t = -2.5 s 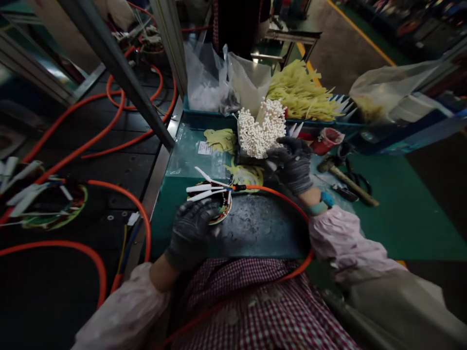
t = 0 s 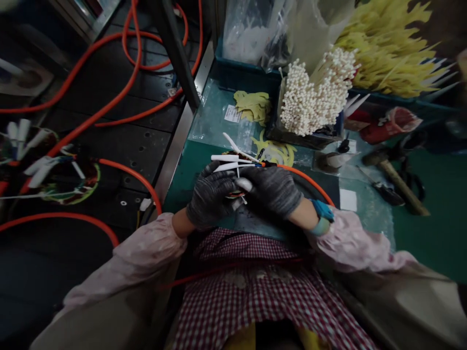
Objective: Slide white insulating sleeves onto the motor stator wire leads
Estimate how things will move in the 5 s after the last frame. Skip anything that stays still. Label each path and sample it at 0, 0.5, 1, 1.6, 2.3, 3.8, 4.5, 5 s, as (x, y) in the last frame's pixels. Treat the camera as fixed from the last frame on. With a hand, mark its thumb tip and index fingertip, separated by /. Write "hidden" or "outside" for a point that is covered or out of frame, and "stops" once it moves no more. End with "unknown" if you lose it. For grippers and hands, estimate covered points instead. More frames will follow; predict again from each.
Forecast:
thin white cable tie: hidden hidden hidden hidden hidden hidden (243, 206) (241, 195)
left hand: (242, 196)/(244, 190) (241, 196)/(242, 190) (242, 196)/(242, 189) (235, 193)/(238, 189) (233, 196)/(234, 190) (235, 201)/(234, 191) (236, 199)/(230, 192) (237, 198)/(235, 192)
right hand: (238, 179)/(239, 177) (238, 187)/(237, 186) (244, 202)/(241, 200) (248, 163)/(247, 146) (269, 155)/(261, 148) (238, 205)/(238, 198) (235, 192)/(236, 192) (239, 206)/(236, 205)

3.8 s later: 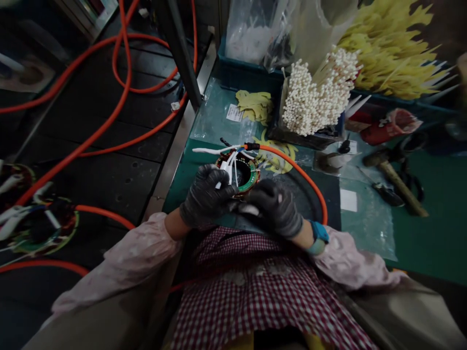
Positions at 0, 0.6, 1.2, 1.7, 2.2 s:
thin white cable tie: hidden (245, 203) (242, 193) hidden hidden
left hand: (236, 199)/(235, 189) (237, 197)/(231, 190) (238, 196)/(236, 190) (237, 194)/(231, 194) (239, 161)/(234, 157)
right hand: (239, 202)/(239, 196) (236, 190)/(237, 190) (240, 204)/(237, 203) (256, 164)/(247, 165) (335, 160)/(342, 158)

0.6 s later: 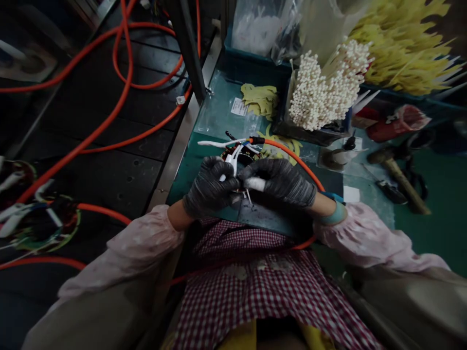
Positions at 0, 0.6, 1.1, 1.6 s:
thin white cable tie: (249, 197) (246, 187) hidden hidden
left hand: (240, 192)/(234, 186) (241, 191)/(239, 185) (240, 189)/(233, 189) (243, 155)/(238, 152)
right hand: (241, 183)/(241, 184) (243, 198)/(241, 198) (261, 158)/(252, 159) (338, 157)/(345, 155)

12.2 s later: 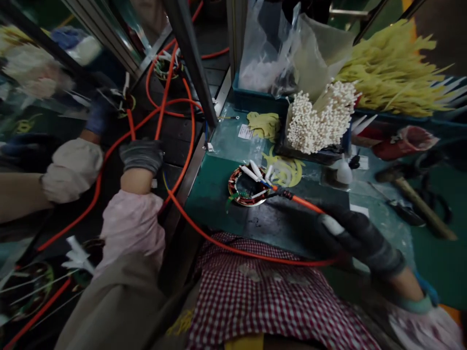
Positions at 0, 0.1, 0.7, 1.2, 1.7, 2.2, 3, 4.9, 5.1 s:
motor stator with white sleeves and orange cable: (248, 186) (248, 186) (243, 188) (247, 188) (256, 196) (248, 190) (243, 187) (241, 189) (239, 188)
curved green circuit board: (234, 197) (234, 197) (234, 197) (267, 206) (289, 219) (284, 183) (269, 190) hidden (244, 181)
left hand: (178, 147)/(171, 146) (195, 155)/(190, 146) (241, 201)/(238, 202) (253, 194)/(247, 195) (269, 203)/(275, 190) (261, 196)/(261, 189) (259, 171)/(258, 173) (235, 186)/(228, 161) (242, 191)/(241, 175)
right hand: (321, 218)/(310, 206) (317, 210)/(306, 197) (269, 194)/(260, 176) (271, 198)/(269, 186) (283, 220)/(273, 213) (286, 180)/(273, 178) (263, 199)/(253, 193) unknown

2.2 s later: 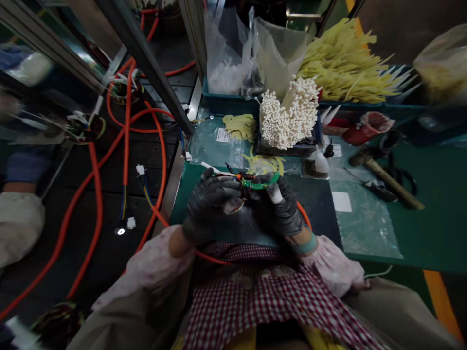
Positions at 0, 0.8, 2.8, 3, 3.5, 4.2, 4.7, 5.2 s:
motor stator with white sleeves and orange cable: (230, 194) (224, 193) (226, 194) (222, 194) (221, 205) (222, 209) (227, 207) (238, 208)
curved green circuit board: (263, 183) (250, 192) hidden (222, 187) hidden hidden hidden (237, 228)
left hand: (243, 199)/(243, 192) (238, 174)/(238, 176) (219, 192)/(208, 168) (226, 196)/(224, 179) (224, 205)/(217, 190) (216, 220)/(205, 194) (224, 228)/(208, 191) (232, 231)/(218, 196)
right hand: (265, 179)/(254, 179) (245, 202)/(236, 196) unknown

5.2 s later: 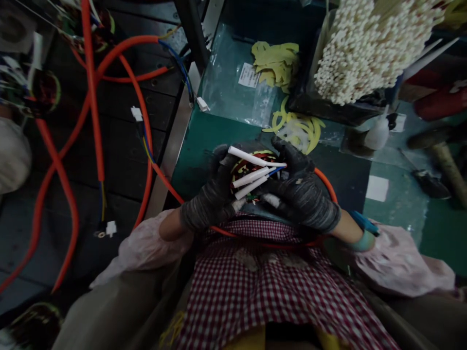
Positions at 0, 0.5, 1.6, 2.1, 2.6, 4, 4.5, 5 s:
motor stator with white sleeves and orange cable: (255, 176) (257, 178) (272, 169) (273, 170) (240, 163) (245, 161) stops
curved green circuit board: (252, 198) (253, 199) hidden (269, 188) (241, 173) (249, 170) stops
thin white cable tie: hidden hidden hidden hidden hidden (272, 178) (264, 183) (258, 187)
left hand: (243, 201)/(235, 156) (248, 201)/(235, 155) (267, 185)/(264, 141) (265, 185)/(267, 139) (235, 166)/(231, 128) (248, 180)/(243, 175) (248, 183)/(245, 175) (253, 181)/(247, 175)
right hand: (261, 197)/(254, 188) (255, 197)/(253, 180) (270, 183)/(267, 160) (269, 182)/(265, 161) (243, 161)/(241, 165) (321, 170)/(316, 173) unknown

